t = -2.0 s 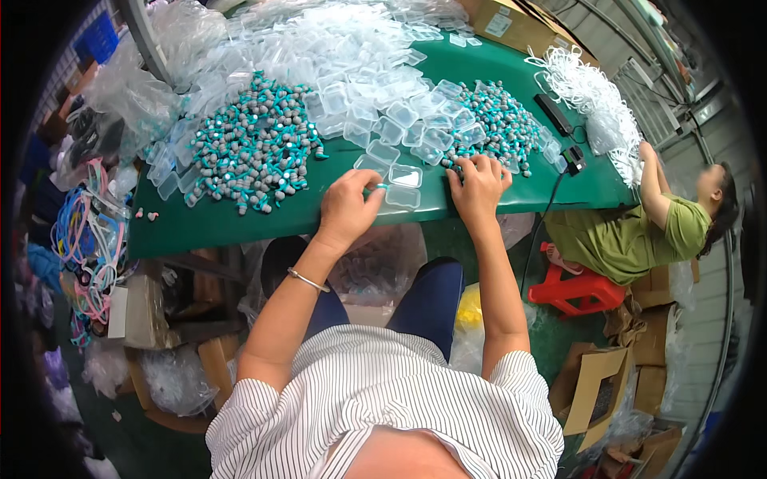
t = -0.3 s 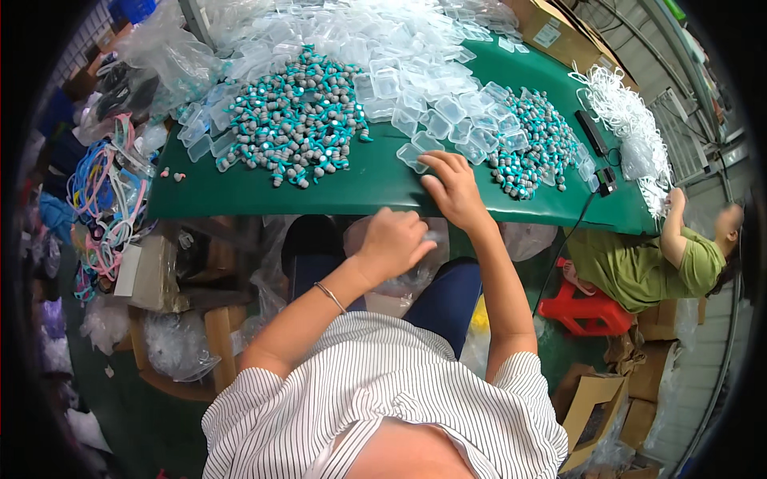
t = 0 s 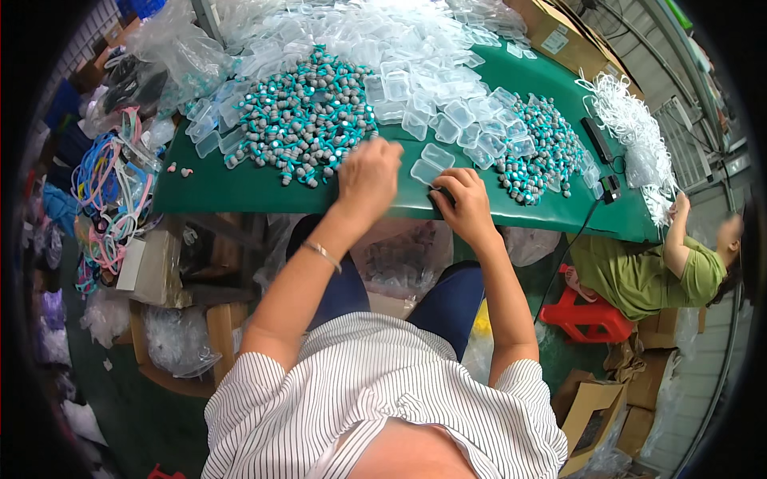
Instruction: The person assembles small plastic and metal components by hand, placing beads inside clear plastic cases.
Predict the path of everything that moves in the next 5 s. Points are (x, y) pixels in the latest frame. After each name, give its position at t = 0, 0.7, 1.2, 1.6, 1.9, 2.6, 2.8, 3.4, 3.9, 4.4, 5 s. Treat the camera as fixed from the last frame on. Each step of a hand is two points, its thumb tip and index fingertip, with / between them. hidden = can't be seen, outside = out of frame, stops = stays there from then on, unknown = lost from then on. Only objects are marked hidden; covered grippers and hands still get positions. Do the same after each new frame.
clear plastic case: (431, 164) (442, 181) (442, 181) (442, 181) (441, 184) (449, 191) (444, 196) hidden hidden hidden hidden
clear plastic case: hidden hidden hidden hidden hidden (479, 152) (479, 152) (470, 149) (432, 177) stops
teal and grey earplug: hidden hidden (394, 161) (432, 187) (433, 191) hidden hidden hidden hidden hidden hidden
teal and grey earplug: hidden (498, 172) (500, 175) (455, 190) (443, 191) hidden hidden hidden hidden hidden hidden
left hand: (397, 162)/(397, 153) (380, 157)/(379, 150) (391, 162)/(389, 154) (430, 188)/(431, 180) (431, 194)/(433, 178) (439, 198)/(437, 178) (438, 200)/(431, 192) (393, 188)/(391, 178) (367, 151)/(366, 142) (402, 189)/(399, 179) (405, 194)/(405, 184)
right hand: (434, 193)/(437, 185) (494, 173)/(498, 165) (496, 172)/(499, 167) (461, 194)/(461, 183) (458, 180)/(453, 170) (448, 201)/(451, 181) (443, 208)/(446, 189) (463, 160)/(467, 151) (425, 197)/(436, 186) (488, 175)/(491, 167) (471, 163)/(478, 159)

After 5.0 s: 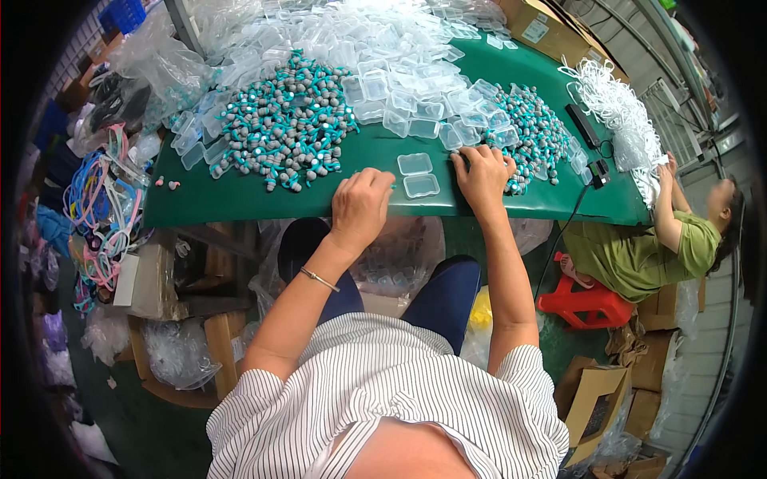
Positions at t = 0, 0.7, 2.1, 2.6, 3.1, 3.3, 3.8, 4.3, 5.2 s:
clear plastic case: (418, 175) (416, 173) (423, 190) hidden hidden hidden hidden hidden hidden
clear plastic case: (458, 134) (458, 134) (458, 134) (456, 132) (442, 157) (429, 173) (419, 175) stops
teal and grey earplug: (392, 186) (411, 182) hidden hidden hidden hidden hidden hidden hidden
teal and grey earplug: hidden hidden hidden hidden hidden hidden (380, 165) (384, 180) (412, 178)
teal and grey earplug: hidden hidden hidden hidden hidden hidden hidden (461, 149) (428, 177)
left hand: (391, 192)/(390, 183) (411, 183)/(408, 176) (418, 195)/(411, 190) (394, 211)/(386, 201) (343, 166)/(340, 158) (357, 163)/(354, 157) (377, 164)/(377, 158) (377, 181)/(382, 175) (416, 185)/(407, 171)
right hand: (456, 157)/(463, 152) (428, 184)/(433, 176) (425, 202)/(426, 187) (453, 148)/(455, 132) (459, 144)/(457, 135) (442, 156)/(440, 148) (454, 158)/(455, 148) (457, 151)/(457, 145) (434, 180)/(432, 173)

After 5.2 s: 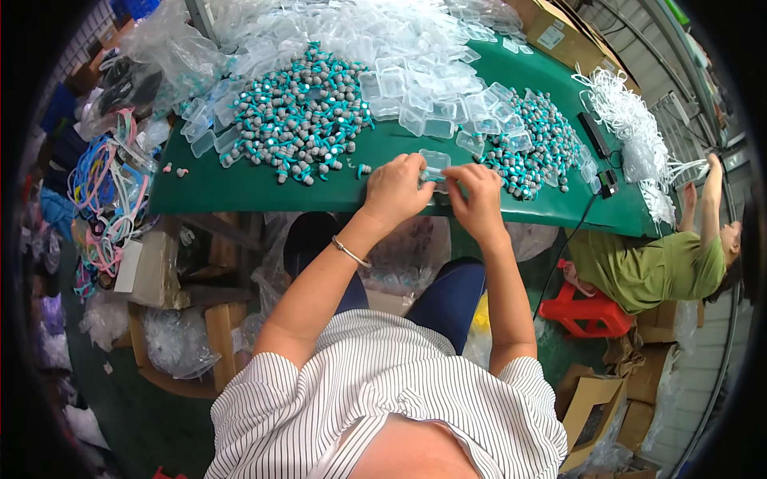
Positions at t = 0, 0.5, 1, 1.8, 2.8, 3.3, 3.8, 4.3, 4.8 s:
clear plastic case: (435, 171) (435, 174) (435, 184) (430, 200) hidden hidden hidden hidden hidden
clear plastic case: hidden hidden hidden hidden (425, 112) (431, 115) (430, 171) stops
teal and grey earplug: (363, 170) (363, 170) (363, 170) (363, 170) (384, 171) (394, 172) (394, 175) (423, 179) (429, 183)
teal and grey earplug: hidden hidden hidden hidden hidden hidden hidden (457, 175) (440, 184)
left hand: (429, 184)/(421, 170) (426, 192)/(424, 178) (424, 190)/(426, 168) (425, 205)/(416, 199) (385, 177)/(389, 170) (395, 177)/(394, 166) (396, 178)/(394, 170) (425, 184)/(422, 176) (432, 199)/(428, 169)
right hand: (448, 180)/(447, 173) (445, 171)/(452, 155) (449, 193)/(456, 175) (427, 161)/(430, 148) (417, 139)/(415, 132) (427, 130)/(429, 118) (452, 165)/(463, 156) (458, 179)/(459, 171) (449, 161)/(446, 149)

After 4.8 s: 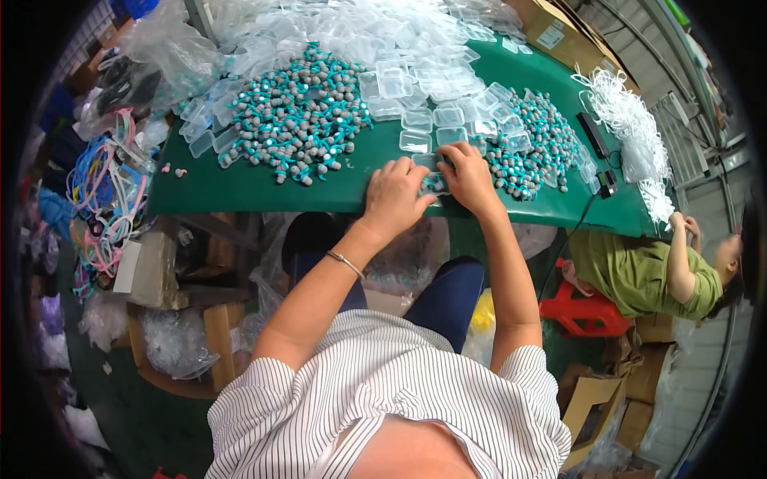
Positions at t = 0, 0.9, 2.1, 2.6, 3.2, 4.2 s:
clear plastic case: (430, 176) (426, 221) hidden hidden hidden hidden
clear plastic case: (416, 131) (416, 134) (422, 163) (423, 167) (432, 175) hidden
clear plastic case: (464, 139) (464, 139) (464, 139) (464, 139) (464, 139) (435, 148)
left hand: (430, 199)/(426, 169) (422, 218)/(414, 208) (415, 177)/(422, 159) (419, 187)/(419, 150) (421, 184)/(421, 166) (369, 126)/(369, 116)
right hand: (447, 162)/(444, 149) (418, 170)/(417, 152) (432, 175)/(435, 161) (431, 162)/(431, 142) (431, 188)/(430, 167) (440, 155)/(437, 141)

